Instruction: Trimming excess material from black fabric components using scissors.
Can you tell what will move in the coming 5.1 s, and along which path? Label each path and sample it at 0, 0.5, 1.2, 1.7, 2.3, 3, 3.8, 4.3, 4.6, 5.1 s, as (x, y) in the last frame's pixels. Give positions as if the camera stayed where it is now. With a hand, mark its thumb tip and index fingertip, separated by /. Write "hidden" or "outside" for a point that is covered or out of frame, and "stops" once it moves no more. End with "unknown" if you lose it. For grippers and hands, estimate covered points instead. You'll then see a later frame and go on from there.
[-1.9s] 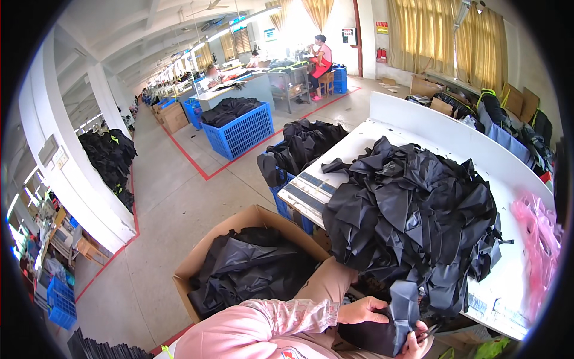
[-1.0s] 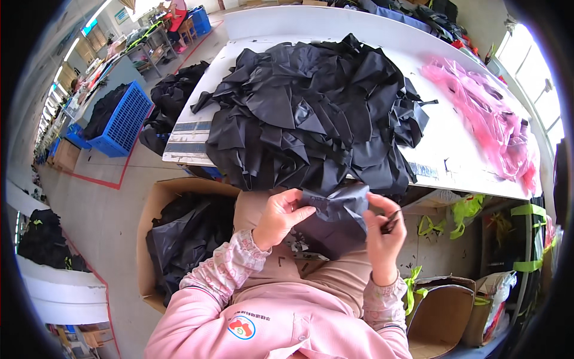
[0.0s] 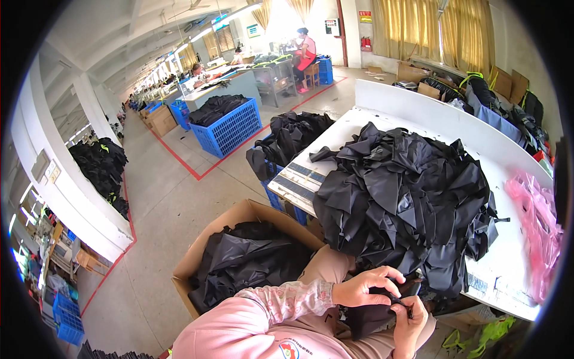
small thread snip scissors: (414, 294) (407, 311) (409, 303) (418, 293) (405, 291) (384, 297) (387, 299) (393, 300) (391, 306) (389, 308)
left hand: (390, 303)/(398, 293) (389, 299)/(392, 302) (380, 309)/(387, 301) (385, 301)/(388, 298) (381, 289)/(384, 285) (376, 293)/(379, 288) (374, 299)/(377, 294) (374, 298)/(378, 294) (372, 302)/(378, 299) (369, 311)/(375, 308)
right hand: (394, 304)/(403, 307) (391, 311)/(397, 314) (391, 301)/(395, 305) (396, 297)/(399, 292) (397, 297)/(402, 294) (376, 302)/(379, 304) (380, 302)/(383, 306) (386, 306)/(384, 313) (384, 313)/(391, 316) (381, 316)/(393, 318)

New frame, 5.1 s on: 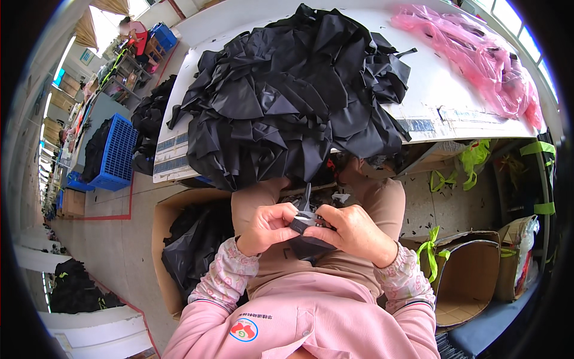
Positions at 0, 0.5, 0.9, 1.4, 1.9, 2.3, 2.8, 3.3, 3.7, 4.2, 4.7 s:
small thread snip scissors: (314, 219) (317, 224) (319, 234) (314, 242) (309, 239) (347, 196) (332, 196) (335, 199) (332, 203) stops
black fabric piece: (305, 237) (308, 241) (303, 253) (295, 264) (290, 259) (298, 245) (302, 237) (304, 240) (306, 241) (308, 237) (308, 236)
left hand: (297, 234)/(301, 226) (295, 239)/(299, 233) (288, 243)/(294, 239) (286, 252)/(292, 249) (289, 251)/(297, 250) (304, 217)/(309, 210) (308, 212)/(313, 208) (307, 216)/(311, 211) (307, 218)/(312, 213) (304, 212)/(309, 206) (307, 213)/(311, 207)
right hand: (311, 234)/(329, 225) (317, 238)/(334, 229) (320, 248)/(335, 233) (315, 256)/(331, 240) (314, 253)/(325, 237) (345, 203)/(347, 208) (331, 202)/(334, 202) (333, 204)/(338, 205) (330, 208)/(335, 208) stops

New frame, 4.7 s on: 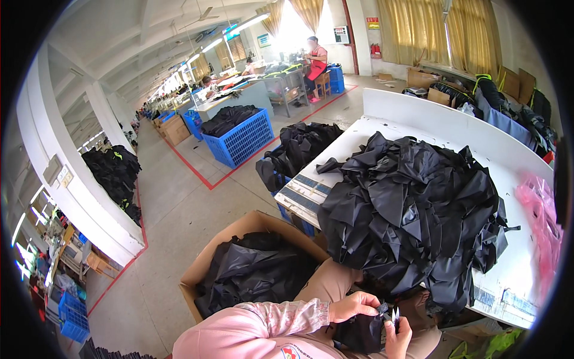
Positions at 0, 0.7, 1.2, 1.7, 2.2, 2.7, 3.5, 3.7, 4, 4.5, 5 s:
small thread snip scissors: (396, 320) (396, 320) (394, 321) (392, 321) (390, 312) (385, 313) (385, 314) (384, 314) (390, 313) (405, 321) (403, 340)
black fabric piece: (362, 330) (361, 332) (361, 333) (359, 334) (368, 316) (367, 320) (367, 322) (366, 322) (367, 317) (267, 293) hidden
right hand: (391, 322)/(393, 325) (392, 322)/(394, 325) (390, 323)/(393, 326) (388, 323)/(390, 327) (378, 318)/(392, 315) (375, 321)/(389, 317) (375, 321)/(390, 322) (376, 321)/(390, 324) (379, 320)/(392, 320) (398, 323)/(406, 323) (400, 338)/(404, 341)

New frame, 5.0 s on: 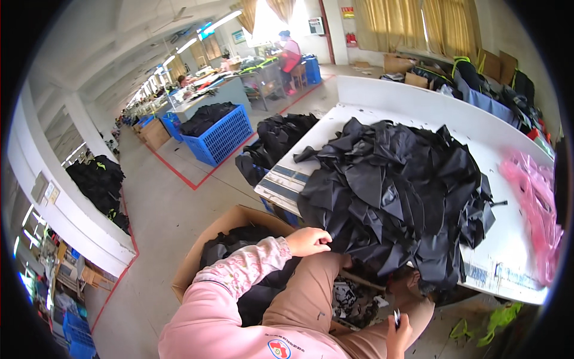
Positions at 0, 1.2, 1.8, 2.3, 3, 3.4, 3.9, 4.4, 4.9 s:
small thread snip scissors: (397, 320) (398, 320) (398, 320) (398, 321) (399, 320) (401, 317) (346, 331) (237, 331) (258, 317)
left hand: (328, 251)/(329, 241) (331, 240)/(331, 234) (331, 243)/(331, 238) (328, 239)/(326, 236) (322, 238)/(320, 235) (290, 194)/(289, 193) (192, 130)/(193, 133) (202, 129)/(202, 131) (165, 117)/(165, 120)
right hand: (393, 318)/(398, 320) (398, 319)/(400, 322) (398, 321)/(401, 322) (397, 322)/(401, 323) (399, 321)/(401, 323) (400, 316)/(404, 318) (324, 305)/(320, 308) (226, 339)/(220, 340) (243, 327)/(241, 331)

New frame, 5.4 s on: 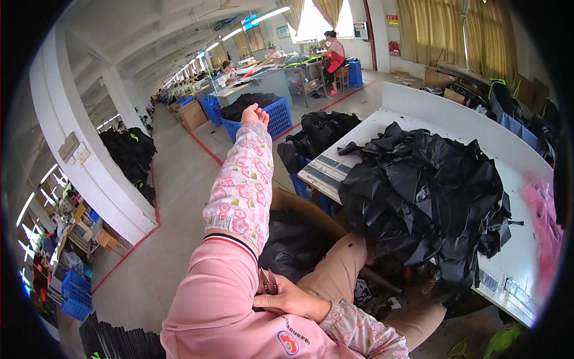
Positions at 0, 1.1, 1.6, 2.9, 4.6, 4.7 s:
small thread snip scissors: (269, 284) (306, 275) (355, 288) hidden hidden hidden
black fabric piece: hidden hidden hidden (399, 261) (435, 293) (457, 306)
black fabric piece: hidden hidden hidden hidden (404, 116) (384, 141)
left hand: (256, 102)/(256, 105) (303, 125)/(301, 128) (397, 187)/(389, 189) (381, 273)/(371, 274) (400, 99)/(403, 98) (400, 117)/(401, 117)
right hand: (249, 292)/(258, 288) (288, 286)/(291, 278) (343, 290)/(344, 292) (416, 256)/(403, 251) outside unknown

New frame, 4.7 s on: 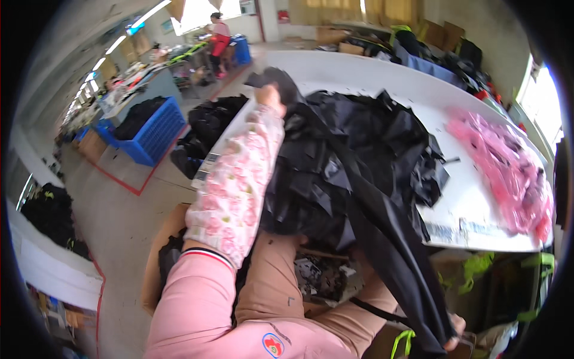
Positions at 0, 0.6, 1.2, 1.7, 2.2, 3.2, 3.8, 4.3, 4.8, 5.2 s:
small thread snip scissors: hidden hidden hidden hidden hidden (379, 269) (383, 271) (398, 275) (413, 279) (403, 275)
black fabric piece: (404, 269) (383, 295) (362, 323) (358, 245) (373, 246) (331, 261) (341, 279) (353, 271) (363, 267) (358, 268)
black fabric piece: (287, 97) (306, 112) hidden hidden hidden hidden hidden hidden hidden hidden
left hand: (313, 64)/(313, 63) (311, 123)/(280, 97) (372, 319)/(375, 309) (352, 256)/(350, 245) (351, 260)/(355, 254) (353, 271)/(361, 258) (353, 269)/(358, 264) (351, 259)/(354, 258) (338, 249)/(343, 249) (338, 250)/(344, 249)
right hand: outside (415, 314)/(419, 307) (390, 318)/(393, 310) (401, 265)/(398, 261) (379, 262)/(384, 266) (362, 274)/(364, 262) (371, 268)/(370, 267) (377, 274)/(389, 264) (409, 273)/(397, 277) (396, 273)/(397, 266)

